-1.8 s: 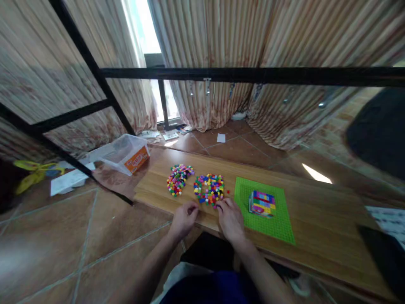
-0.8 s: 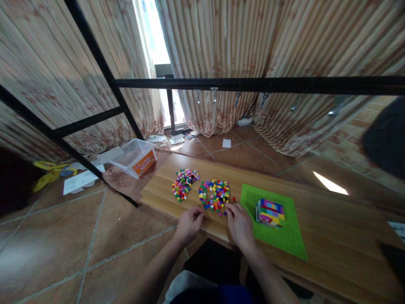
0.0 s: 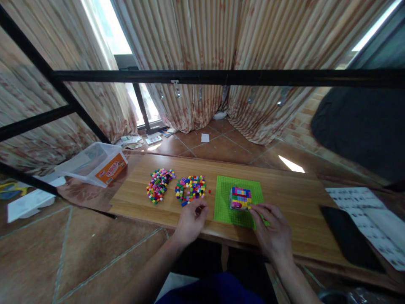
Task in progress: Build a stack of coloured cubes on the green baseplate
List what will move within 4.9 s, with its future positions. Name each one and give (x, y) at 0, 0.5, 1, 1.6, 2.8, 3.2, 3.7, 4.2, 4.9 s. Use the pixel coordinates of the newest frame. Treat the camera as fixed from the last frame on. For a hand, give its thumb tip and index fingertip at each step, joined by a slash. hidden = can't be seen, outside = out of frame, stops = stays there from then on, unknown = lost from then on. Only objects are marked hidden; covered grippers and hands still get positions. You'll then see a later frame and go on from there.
pile of multicoloured cubes: (190, 188) (190, 188) (190, 188) (190, 188) (190, 188) (190, 188) (190, 188) (190, 188) (195, 196)
left hand: (206, 208)/(209, 209) (231, 200)/(231, 191) (239, 202)/(232, 193) (240, 204)/(233, 193) (217, 250)/(221, 248) (213, 258)/(218, 255) (222, 259)/(229, 255) (187, 215)/(182, 200) (194, 185)/(192, 176)
right hand: (253, 213)/(250, 209) (245, 208)/(241, 204) (243, 208)/(240, 202) (254, 217)/(251, 208) (260, 228)/(257, 221) (259, 229)/(255, 222) (270, 208)/(263, 201) unknown

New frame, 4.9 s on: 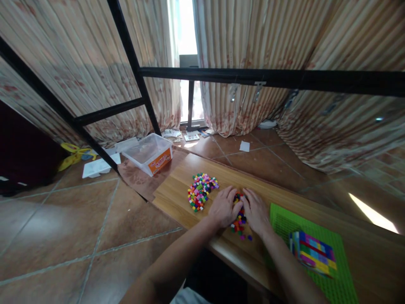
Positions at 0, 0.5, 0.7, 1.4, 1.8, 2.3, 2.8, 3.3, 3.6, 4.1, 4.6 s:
pile of multicoloured cubes: (239, 216) (239, 224) (242, 222) (250, 224) (257, 225) stops
dark purple cube: hidden hidden hidden hidden (251, 238) (251, 234) (309, 264) (345, 251) (333, 246) (330, 244) (327, 244)
left hand: (242, 204)/(240, 192) (241, 206)/(243, 201) (236, 202)/(238, 197) (242, 204)/(245, 202) (238, 200)/(240, 199) stops
right hand: (243, 198)/(242, 190) (242, 205)/(237, 198) (251, 208)/(243, 203) (256, 247)/(258, 233) (250, 243)/(251, 237) (251, 238)/(247, 237) (313, 273)/(304, 263) (347, 255)/(334, 245) (340, 249)/(323, 240) (336, 247)/(319, 240) (331, 244)/(318, 239)

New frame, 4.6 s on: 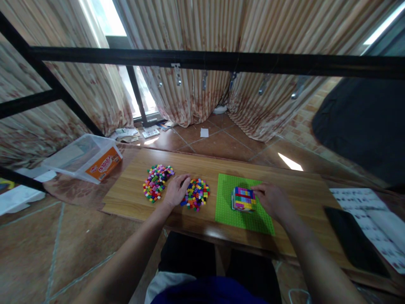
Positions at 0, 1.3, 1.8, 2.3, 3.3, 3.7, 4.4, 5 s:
lilac cube: hidden hidden hidden (189, 181) (235, 185) (193, 221) (193, 210) (193, 210)
left hand: (189, 179)/(192, 178) (186, 179)/(190, 178) (183, 188)/(189, 178) (186, 184)/(191, 180) (235, 187)/(239, 189) (192, 219)/(196, 220) (185, 195)/(189, 194) (183, 191)/(185, 186)
right hand: (255, 190)/(249, 191) (283, 209)/(278, 206) unknown

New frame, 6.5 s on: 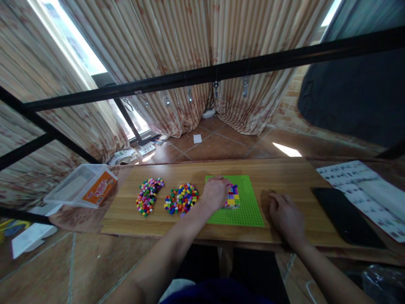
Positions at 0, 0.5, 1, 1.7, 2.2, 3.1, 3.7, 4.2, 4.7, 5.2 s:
orange-red cube: hidden hidden hidden hidden hidden hidden hidden hidden (186, 195) (208, 193)
left hand: (230, 185)/(231, 189) (231, 186)/(233, 188) (232, 186)/(233, 189) (233, 187)/(233, 190) (233, 187)/(233, 188) (173, 214)/(177, 212) (181, 220)/(185, 218) (186, 204)/(190, 203) (188, 198)/(192, 200) (208, 193)/(211, 190)

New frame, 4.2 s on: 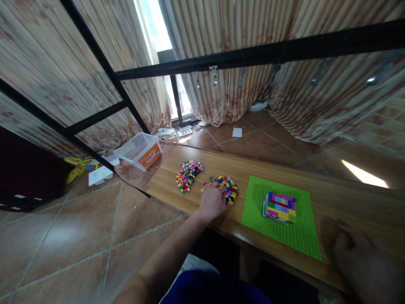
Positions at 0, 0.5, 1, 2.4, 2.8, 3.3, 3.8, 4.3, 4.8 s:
orange-red cube: hidden (227, 186) (256, 193) (276, 193) stops
left hand: (224, 195)/(227, 195) (229, 190)/(232, 193) (257, 193)/(261, 191) (277, 193)/(280, 192) (277, 193)/(281, 194) stops

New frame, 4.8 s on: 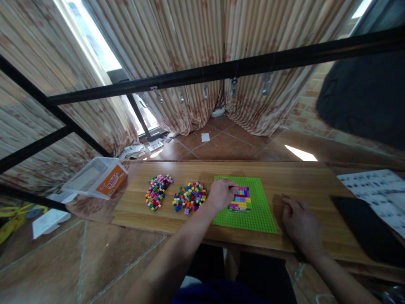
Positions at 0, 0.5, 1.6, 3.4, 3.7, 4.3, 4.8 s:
left hand: (236, 188)/(241, 191) (236, 188)/(241, 189) (236, 189)/(239, 190) (189, 193)/(196, 186) (196, 196)/(199, 190) (198, 193)/(196, 192) (204, 193)/(204, 187)

